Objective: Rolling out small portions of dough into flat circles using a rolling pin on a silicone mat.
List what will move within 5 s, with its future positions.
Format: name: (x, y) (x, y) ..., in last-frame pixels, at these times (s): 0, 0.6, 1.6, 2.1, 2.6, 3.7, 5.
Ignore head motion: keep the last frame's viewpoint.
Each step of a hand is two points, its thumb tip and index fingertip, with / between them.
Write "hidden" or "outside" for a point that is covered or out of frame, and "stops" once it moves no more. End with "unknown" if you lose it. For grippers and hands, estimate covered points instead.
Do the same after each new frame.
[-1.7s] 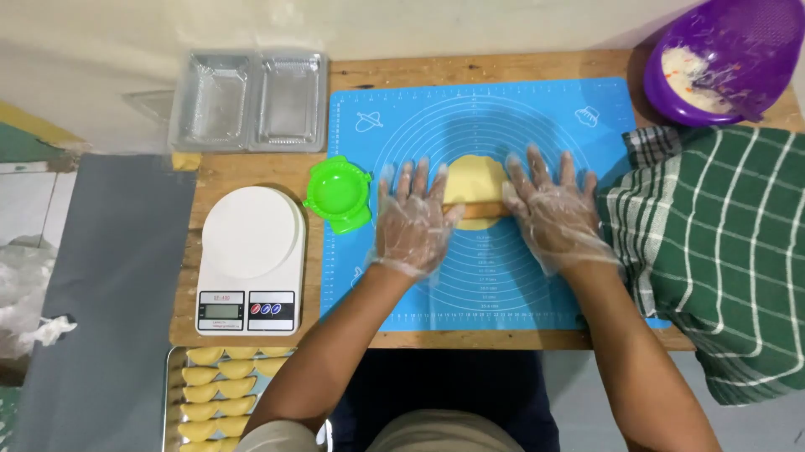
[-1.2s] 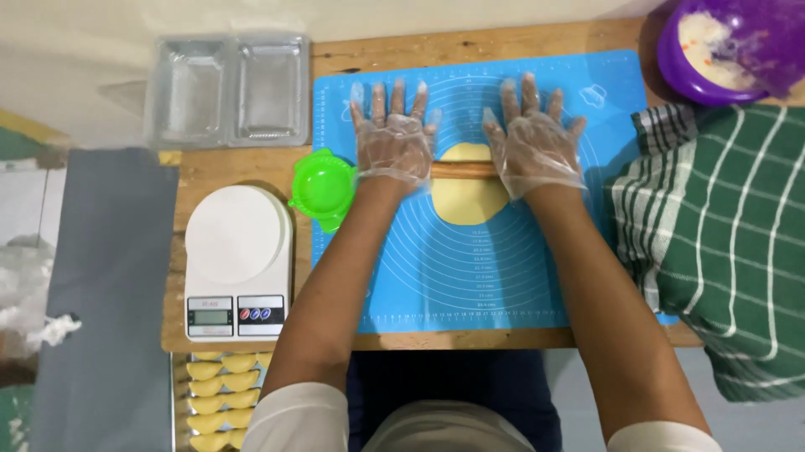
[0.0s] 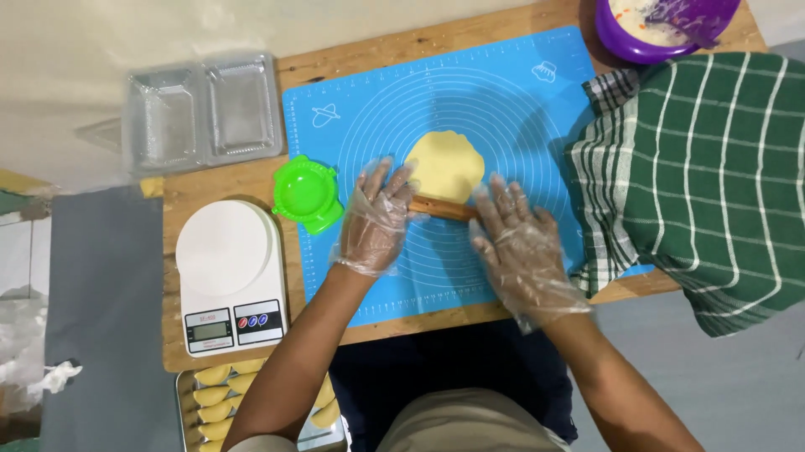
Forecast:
wooden rolling pin: (450, 210) (460, 167) (462, 207) (464, 179) (474, 145) (467, 170) (435, 138)
left hand: (410, 207)/(412, 188) (438, 160)/(429, 136) (423, 204)/(422, 185) (451, 178)/(439, 152) (454, 112)/(444, 90) (453, 168)/(430, 125) (380, 89)/(361, 67)
right hand: (475, 231)/(480, 190) (493, 166)/(503, 126) (466, 268)/(492, 211) (493, 185)/(502, 147) (488, 106)/(498, 69) (494, 147)/(520, 106) (449, 63)/(466, 32)

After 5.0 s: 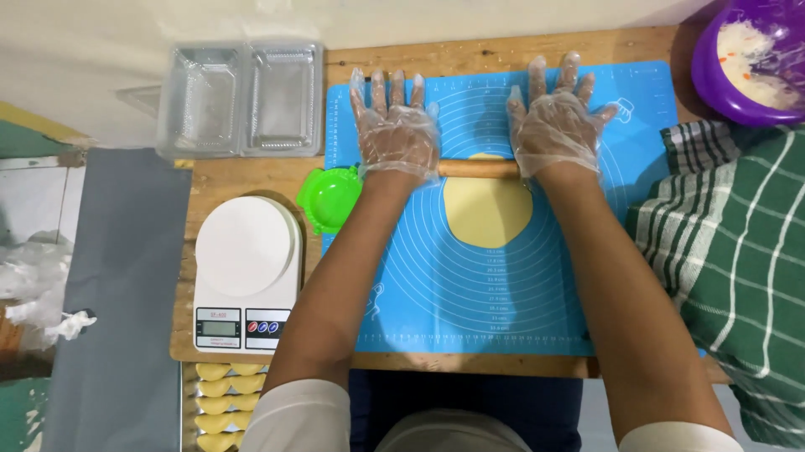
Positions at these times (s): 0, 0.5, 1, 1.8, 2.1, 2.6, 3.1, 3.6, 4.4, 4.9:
wooden rolling pin: (483, 168) (483, 168) (478, 198) (490, 247) (492, 226) (482, 222) (478, 234) (471, 252) (504, 230) (500, 251)
left hand: (434, 108)/(416, 78) (463, 108)/(438, 66) (445, 170)/(442, 133) (423, 245)/(435, 212) (446, 203)/(449, 177) (458, 185)/(465, 154) (427, 210)/(436, 171) (415, 241)/(417, 213) (459, 234)/(468, 207) (456, 254)/(455, 223)
right hand: (516, 91)/(541, 58) (532, 87)/(559, 52) (487, 168)/(527, 123) (492, 283)/(506, 238) (522, 229)/(538, 189) (499, 233)/(524, 194) (483, 265)/(504, 211) (491, 288)/(497, 240) (524, 260)/(542, 210) (513, 306)/(538, 259)

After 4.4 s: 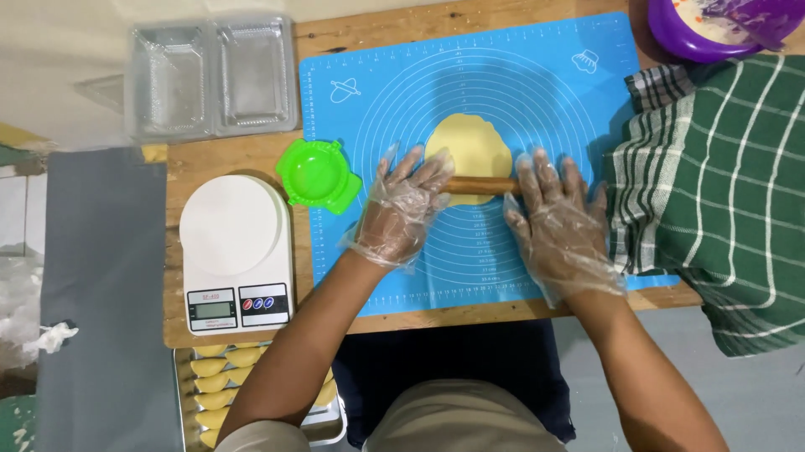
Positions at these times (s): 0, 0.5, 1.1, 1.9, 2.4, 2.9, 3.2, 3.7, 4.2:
wooden rolling pin: (488, 186) (486, 207) (508, 181) (514, 142) (508, 182) (501, 166) (498, 158) (501, 198) (497, 155)
left hand: (445, 195)/(451, 168) (444, 216)/(440, 187) (484, 172)/(464, 154) (495, 97)/(491, 57) (467, 176)/(461, 134) (463, 143)/(449, 104) (457, 118)/(452, 81) (452, 196)/(443, 154) (458, 110)/(444, 74)
right hand: (510, 211)/(522, 162) (503, 256)/(522, 208) (535, 182)/(568, 151) (592, 128)/(600, 69) (534, 183)/(545, 140) (540, 150)/(553, 117) (541, 132)/(557, 107) (528, 212)/(547, 167) (532, 131)/(545, 106)

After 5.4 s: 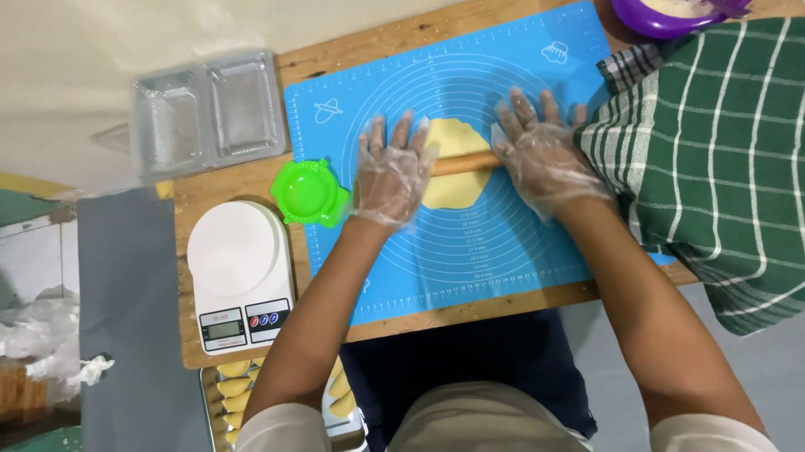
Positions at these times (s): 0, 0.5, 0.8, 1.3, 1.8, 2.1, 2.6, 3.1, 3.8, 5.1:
wooden rolling pin: (475, 161) (483, 207) (481, 219) (484, 171) (487, 162) (502, 187) (495, 181) (475, 126) (483, 193) (475, 181)
left hand: (434, 153)/(423, 122) (418, 197)/(430, 174) (425, 219)/(422, 188) (448, 168)/(439, 130) (466, 175)/(455, 139) (469, 206)/(466, 168) (462, 181)/(441, 141) (427, 94)/(401, 72) (418, 167)/(442, 143) (413, 210)/(413, 187)
right hand: (497, 146)/(502, 111) (496, 249)/(515, 197) (490, 269)/(506, 218) (515, 168)/(519, 123) (504, 131)/(517, 87) (521, 191)/(539, 142) (521, 168)/(539, 127) (484, 51)/(493, 15) (502, 195)/(517, 158) (501, 207)/(495, 174)

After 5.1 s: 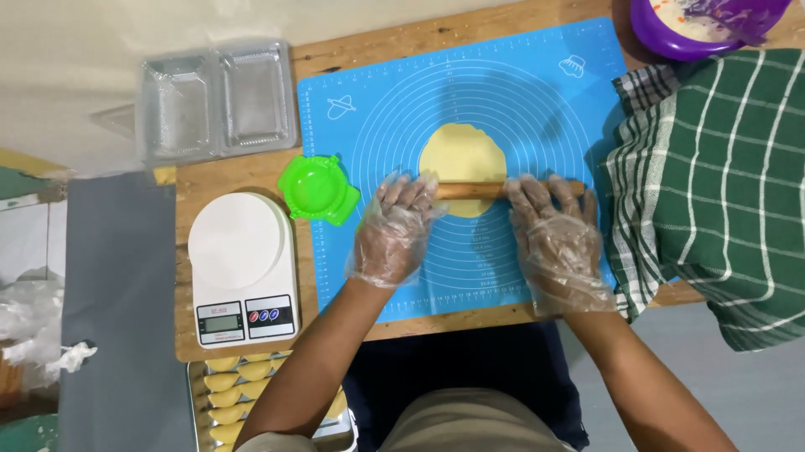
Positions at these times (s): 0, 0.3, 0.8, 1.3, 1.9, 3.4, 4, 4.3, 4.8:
wooden rolling pin: (488, 190) (478, 154) (486, 186) (492, 196) (568, 132) (573, 141) stops
flat yellow dough round: (463, 168) (463, 173) (464, 170) (464, 170) (464, 173) (455, 171) (470, 112) (471, 165) (470, 179)
left hand: (421, 214)/(423, 191) (445, 146)/(426, 109) (437, 212)/(430, 162) (409, 96)/(405, 105) (460, 130)/(460, 117) (463, 136)/(457, 132) (443, 108)/(436, 102) (448, 183)/(444, 177) (472, 250)/(465, 204)
right hand: (515, 218)/(511, 184) (485, 147)/(500, 107) (495, 215)/(503, 175) (525, 209)/(526, 209) (577, 180)/(583, 150) (482, 177)/(493, 140) (496, 120)/(502, 113) (504, 180)/(504, 176) (530, 213)/(525, 198)

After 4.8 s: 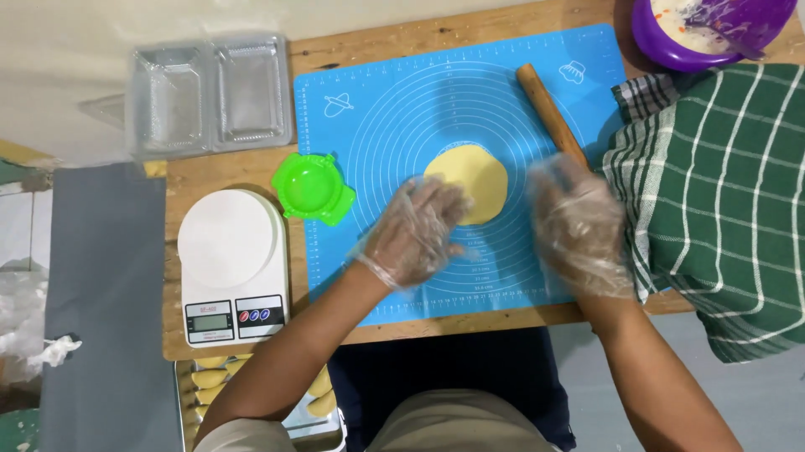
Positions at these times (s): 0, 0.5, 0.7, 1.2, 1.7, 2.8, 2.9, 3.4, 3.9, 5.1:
wooden rolling pin: (565, 139) (495, 188) (489, 216) (482, 162) (487, 182) (471, 179) (470, 175) (473, 224) (477, 186) (495, 207)
flat yellow dough round: (468, 183) (464, 190) (464, 190) (468, 187) (474, 194) (464, 169) (464, 167) (464, 185) (465, 192) (472, 188)
left hand: (468, 255)/(461, 208) (406, 197)/(395, 154) (450, 199)/(437, 149) (445, 111)/(418, 81) (465, 154)/(448, 116) (430, 147)/(405, 121) (430, 143)/(406, 116) (437, 220)/(430, 189) (451, 178)/(428, 160) (455, 203)/(442, 177)
right hand: (526, 218)/(522, 203) (514, 220)/(512, 235) (498, 200)/(514, 194) (494, 110)/(510, 67) (504, 154)/(517, 112) (494, 142)/(495, 102) (485, 135)/(493, 100) (503, 246)/(507, 203) (500, 169)/(515, 137) (506, 228)/(522, 192)

